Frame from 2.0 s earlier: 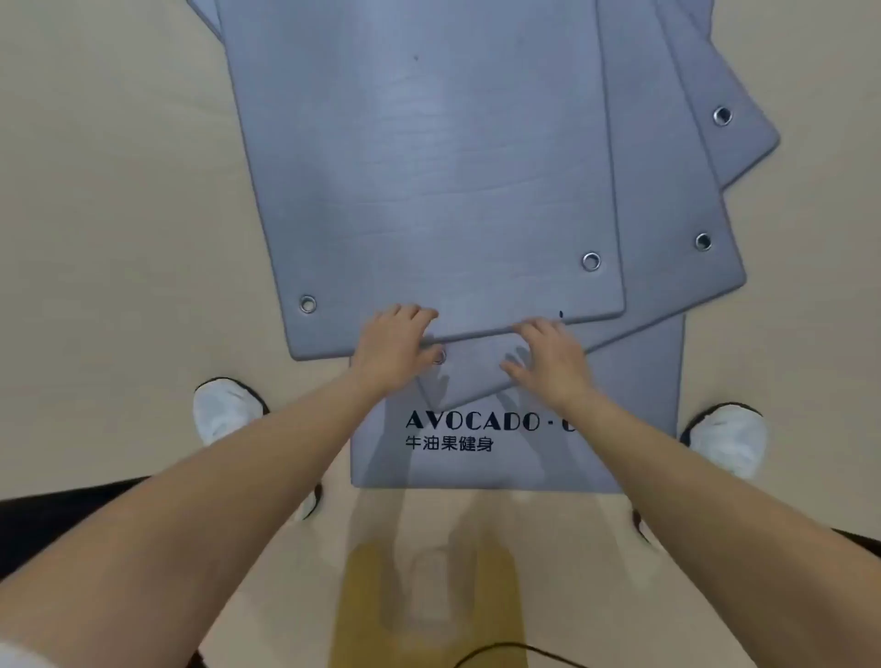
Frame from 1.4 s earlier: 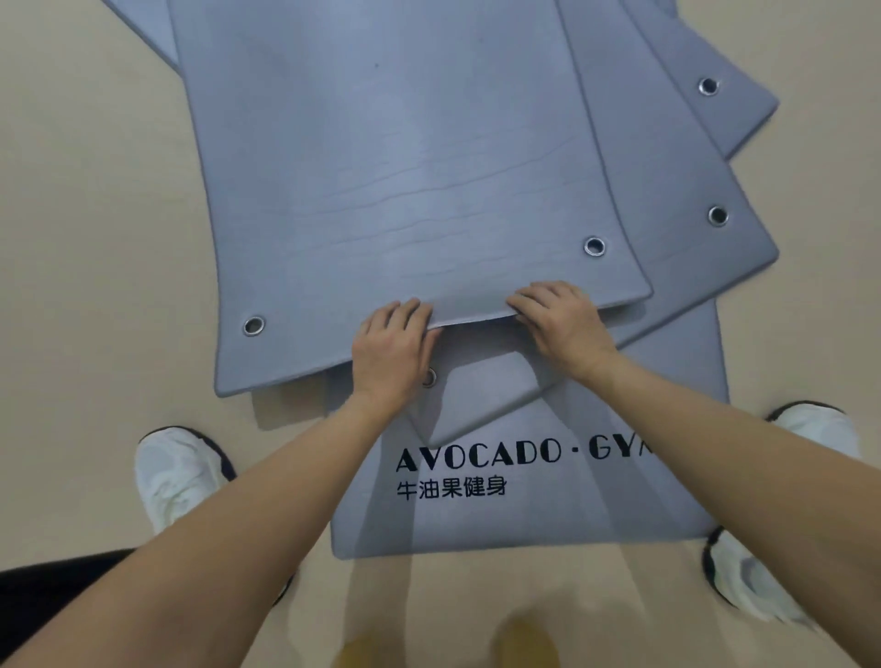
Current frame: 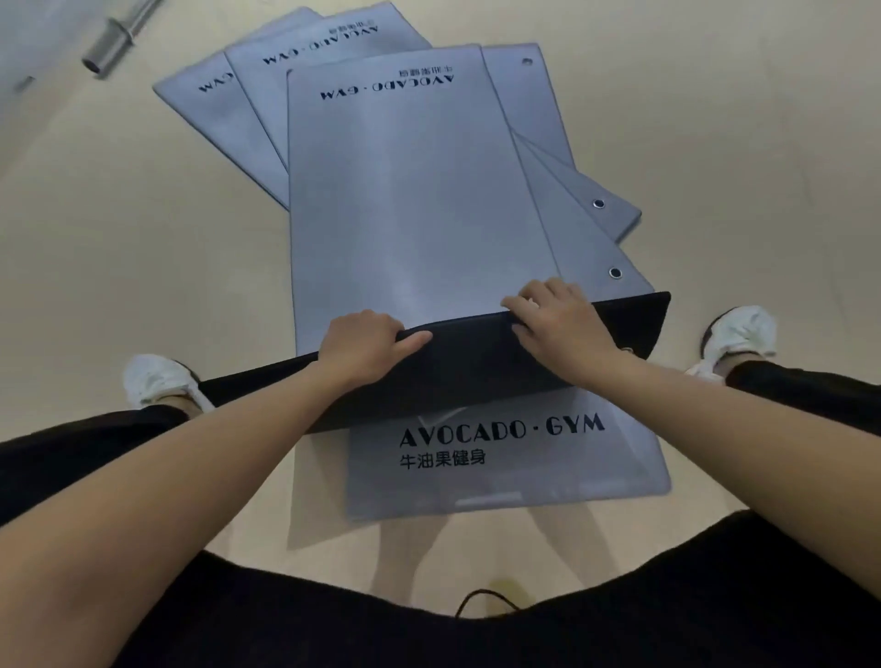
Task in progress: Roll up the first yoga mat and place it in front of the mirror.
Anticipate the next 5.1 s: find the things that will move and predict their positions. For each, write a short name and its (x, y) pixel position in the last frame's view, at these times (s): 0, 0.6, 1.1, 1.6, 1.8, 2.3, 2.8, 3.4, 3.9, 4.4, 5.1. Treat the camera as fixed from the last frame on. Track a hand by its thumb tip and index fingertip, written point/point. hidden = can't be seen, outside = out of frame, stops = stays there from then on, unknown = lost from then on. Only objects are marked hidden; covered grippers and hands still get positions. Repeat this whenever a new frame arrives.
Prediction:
grey-blue yoga mat with black underside: (420, 227) (429, 301) (438, 317) (439, 320) (432, 323) (430, 315) (429, 315) (422, 298) (421, 269) (420, 256) (424, 246)
left hand: (428, 331)/(384, 353) (436, 373)/(402, 384) (437, 437)/(413, 388) (436, 452)/(396, 440) (428, 459)/(387, 451) (429, 428)/(393, 427) (434, 446)/(412, 392) (425, 387)/(409, 359) (426, 382)/(414, 331) (421, 324)/(411, 288) (424, 328)/(406, 293)
right hand: (520, 332)/(515, 307) (484, 436)/(487, 367) (485, 435)/(489, 405) (482, 442)/(500, 429) (474, 450)/(508, 442) (474, 461)/(474, 406) (462, 406)/(462, 378) (472, 407)/(480, 358) (458, 335)/(465, 311) (465, 351)/(473, 290) (454, 310)/(463, 290)

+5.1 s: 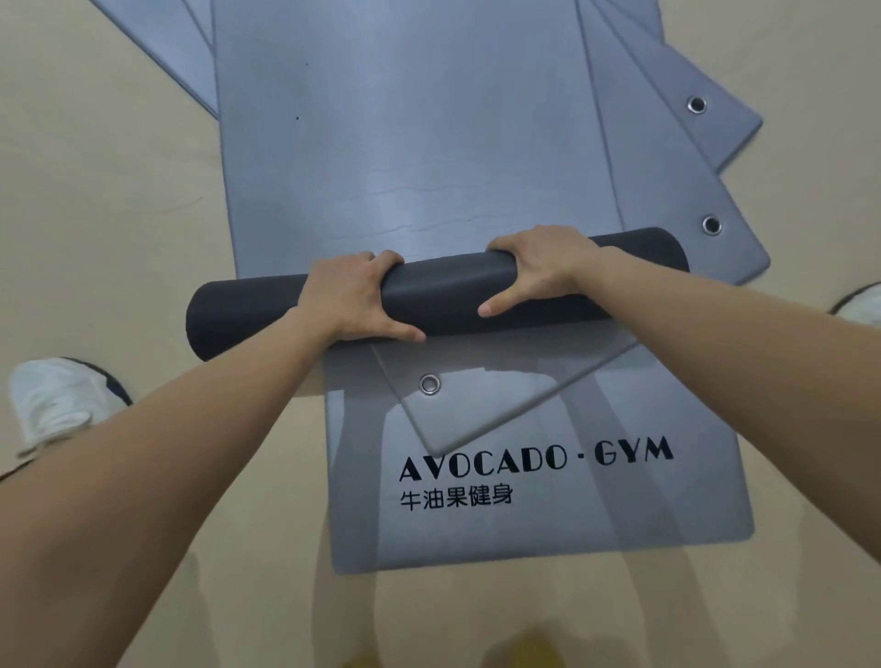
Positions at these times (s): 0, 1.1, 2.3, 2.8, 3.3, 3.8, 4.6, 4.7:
grey-blue yoga mat with black underside: (427, 193) (458, 357) (473, 289) (483, 244) (484, 236) (478, 313) (455, 420) (456, 421)
left hand: (429, 336)/(400, 269) (461, 484)/(423, 427) (461, 375)/(441, 323) (457, 385)/(441, 284) (469, 334)/(451, 241) (479, 444)/(440, 365) (467, 558)/(456, 456) (467, 544)/(456, 442)
right hand: (476, 310)/(488, 265) (504, 556)/(520, 453) (521, 443)/(545, 349) (513, 335)/(547, 283) (518, 334)/(541, 251) (533, 440)/(548, 365) (527, 491)/(524, 411) (522, 477)/(518, 413)

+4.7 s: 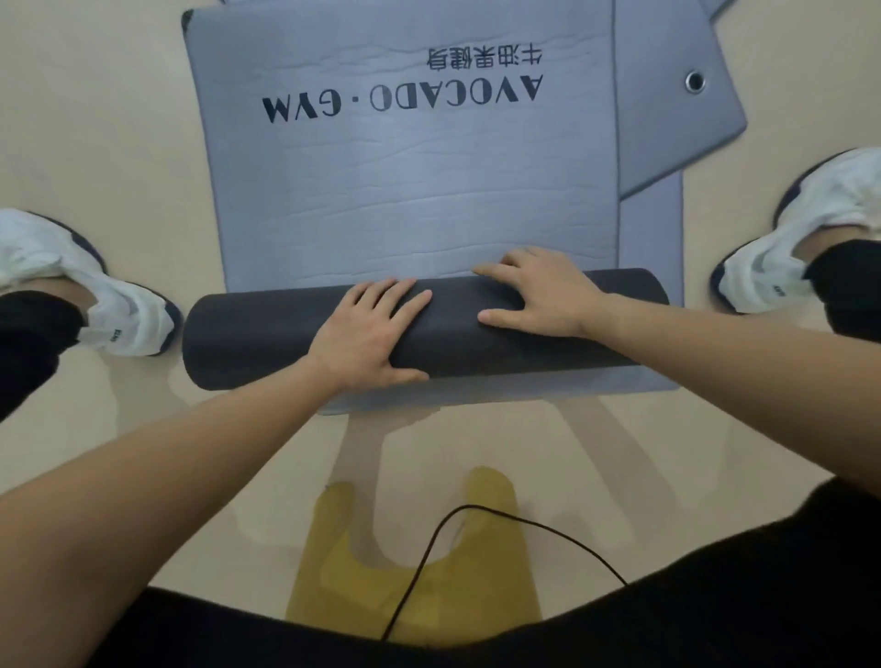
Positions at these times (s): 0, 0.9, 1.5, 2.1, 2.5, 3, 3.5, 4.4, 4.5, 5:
grey-blue yoga mat with black underside: (420, 269) (422, 206) (414, 163) (417, 108) (416, 100) (410, 289) (403, 265) (413, 202) (410, 198) (409, 136)
left hand: (427, 376)/(420, 292) (416, 276)/(384, 213) (412, 152)/(386, 137) (427, 193)/(402, 75) (426, 173)/(407, 68) (416, 351)/(409, 260) (428, 329)/(409, 234) (487, 275)/(488, 184) (488, 267)/(488, 175) (486, 154)/(476, 69)
right hand: (478, 315)/(480, 266) (442, 239)/(462, 190) (483, 229)/(508, 149) (473, 132)/(495, 60) (478, 163)/(492, 76) (471, 345)/(478, 266) (477, 237)/(501, 180) (560, 217)/(583, 123) (573, 201)/(632, 109) (608, 170)/(683, 91)

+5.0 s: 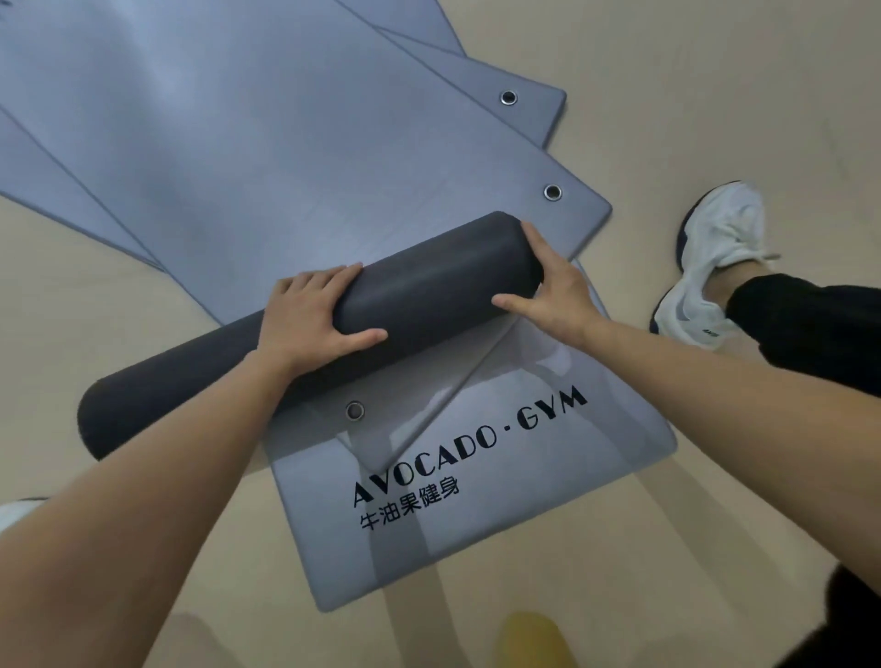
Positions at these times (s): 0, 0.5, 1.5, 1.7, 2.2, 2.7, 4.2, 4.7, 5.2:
grey-blue yoga mat with black underside: (317, 337) (281, 336) (267, 315) (258, 325) (139, 398) (95, 323) hidden hidden hidden
left hand: (385, 327)/(358, 265) (447, 386)/(383, 306) (411, 361)/(301, 340) (315, 390)/(224, 358) outside outside unknown
right hand: (494, 299)/(526, 221) (472, 341)/(493, 310) (418, 314)/(445, 305) (336, 339)/(370, 314) (54, 662)/(19, 521) outside unknown

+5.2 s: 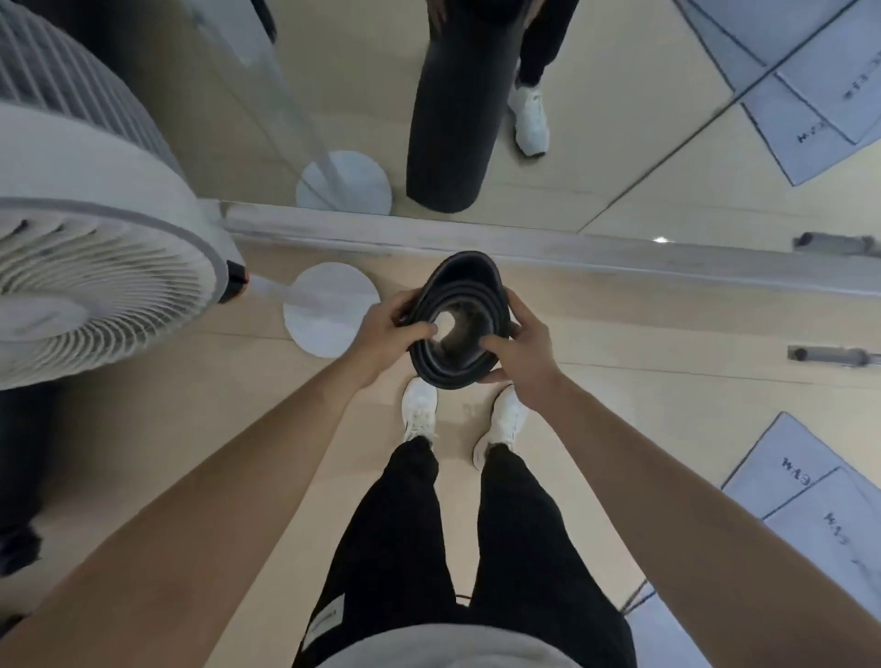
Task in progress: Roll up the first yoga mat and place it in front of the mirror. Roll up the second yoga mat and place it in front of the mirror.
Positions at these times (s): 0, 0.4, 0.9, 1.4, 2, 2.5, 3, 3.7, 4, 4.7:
grey-blue yoga mat with black underside: (457, 321) (422, 253) (394, 241) (398, 244) (398, 244) hidden hidden hidden hidden hidden
grey-blue yoga mat with black underside: (833, 537) (833, 537) (833, 537) (833, 537) (833, 537) (833, 537) (833, 537) (833, 537) (833, 537) outside
left hand: (436, 332)/(433, 297) (394, 241)/(397, 219) (356, 242)/(338, 208) (443, 369)/(454, 352) outside outside outside outside outside outside
right hand: (485, 348)/(485, 289) (440, 266)/(444, 224) (436, 254)/(444, 233) (516, 412)/(505, 391) outside outside outside outside outside outside

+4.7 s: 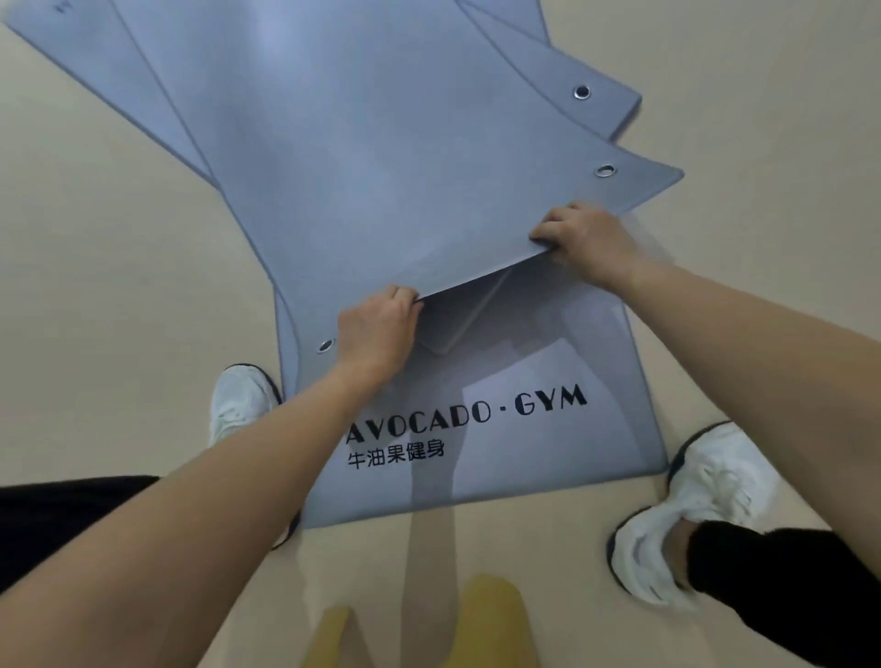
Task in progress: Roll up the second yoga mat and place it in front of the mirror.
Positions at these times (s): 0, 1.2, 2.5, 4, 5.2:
grey-blue yoga mat with black underside: (379, 138) (346, 169) (394, 278) (400, 263) (399, 277)
left hand: (417, 300)/(407, 305) (236, 378)/(188, 430) (407, 485)/(379, 451) (383, 421)/(371, 366) (382, 407)/(359, 366)
right hand: (551, 252)/(543, 238) (388, 327)/(434, 304) (438, 469)/(452, 418) (438, 406)/(448, 350) (417, 373)/(441, 344)

